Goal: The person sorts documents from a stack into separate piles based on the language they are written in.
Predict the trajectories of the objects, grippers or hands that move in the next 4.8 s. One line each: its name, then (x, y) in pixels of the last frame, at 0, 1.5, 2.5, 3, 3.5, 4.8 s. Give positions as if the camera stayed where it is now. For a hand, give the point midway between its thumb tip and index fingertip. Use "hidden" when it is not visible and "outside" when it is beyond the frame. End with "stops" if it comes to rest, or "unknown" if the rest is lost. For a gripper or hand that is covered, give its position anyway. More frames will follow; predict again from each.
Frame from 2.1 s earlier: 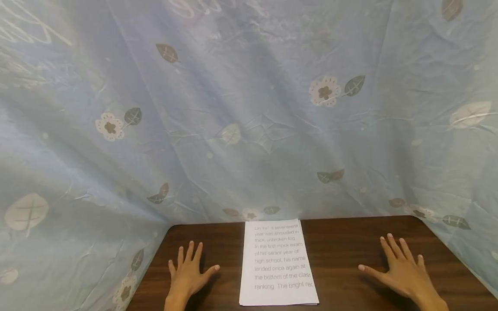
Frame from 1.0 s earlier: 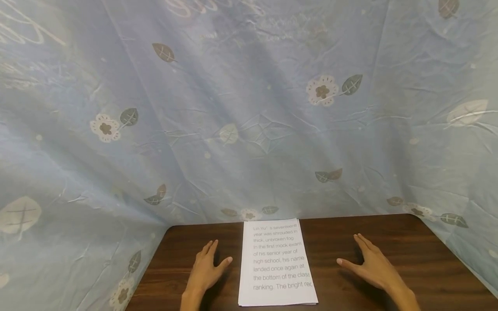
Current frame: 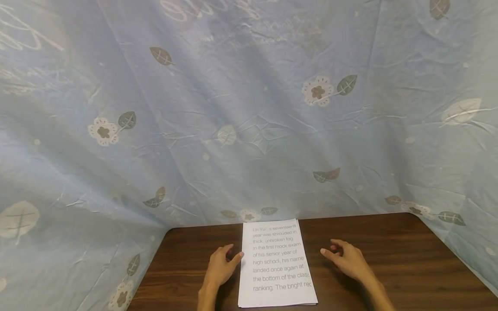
right hand: (325, 245) (304, 254) (302, 254) stops

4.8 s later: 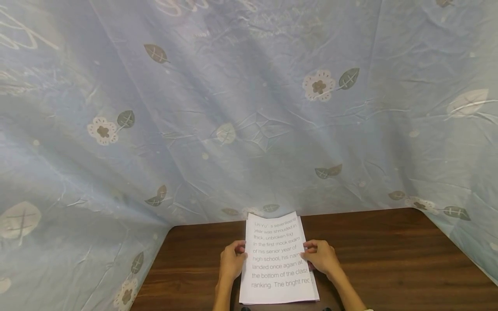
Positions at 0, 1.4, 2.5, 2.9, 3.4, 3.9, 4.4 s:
white sheet with English text: (275, 257) (279, 256) (311, 257) (326, 259) (344, 261) (359, 263) (360, 263)
left hand: (245, 247) (248, 247) (277, 247) (290, 249) (307, 250) (320, 252) (322, 253)
right hand: (301, 250) (307, 250) (338, 250) (354, 252) (373, 255) (386, 256) (388, 256)

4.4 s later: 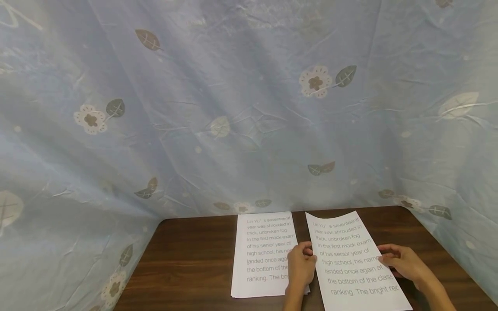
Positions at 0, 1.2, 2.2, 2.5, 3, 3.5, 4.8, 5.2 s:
left hand: (312, 249) (303, 246) (271, 244) (263, 244) (247, 245) (236, 246) stops
right hand: (375, 252) (372, 249) (328, 246) (318, 245) (305, 245) (300, 246) (296, 249) (295, 249)

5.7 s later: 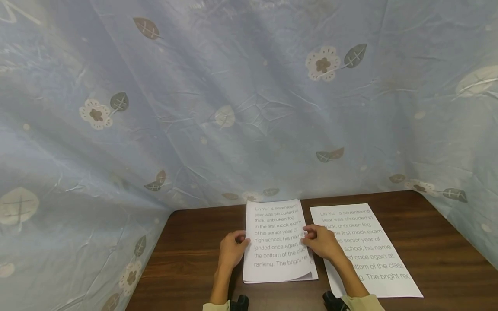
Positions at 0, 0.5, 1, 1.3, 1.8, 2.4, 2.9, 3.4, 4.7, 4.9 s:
white sheet with English text: (275, 240) (276, 239) (277, 237) (280, 236) (291, 238) (308, 237) (324, 239) (338, 241) (357, 242) (357, 242)
left hand: (247, 235) (248, 235) (246, 234) (249, 234) (259, 235) (275, 235) (290, 236) (303, 237) (321, 238) (322, 239)
right hand: (301, 234) (303, 235) (304, 235) (308, 234) (319, 234) (338, 235) (354, 237) (368, 239) (390, 242) (391, 242)

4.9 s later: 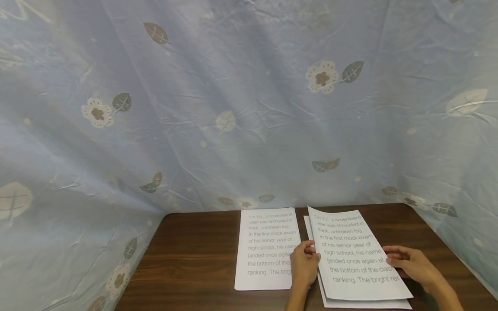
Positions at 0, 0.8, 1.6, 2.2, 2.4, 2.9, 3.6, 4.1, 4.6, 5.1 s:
left hand: (316, 247) (315, 247) (293, 244) (274, 242) (270, 242) (256, 242) (240, 243) stops
right hand: (383, 252) (382, 252) (365, 247) (329, 243) (323, 243) (309, 243) (301, 244) stops

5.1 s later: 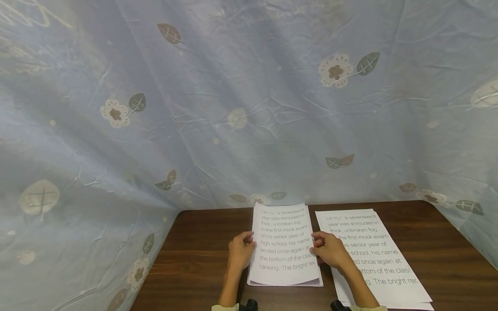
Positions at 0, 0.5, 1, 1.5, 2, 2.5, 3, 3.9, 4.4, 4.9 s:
white sheet with English text: (282, 244) (283, 242) (294, 242) (306, 241) (318, 243) (330, 246) (342, 246) (363, 250) (368, 251) (368, 254)
left hand: (253, 237) (253, 236) (262, 239) (272, 240) (283, 241) (294, 242) (306, 242) (325, 245) (330, 246) (331, 247)
right hand: (310, 243) (312, 243) (323, 242) (335, 242) (348, 243) (361, 246) (375, 248) (397, 252) (402, 254) unknown

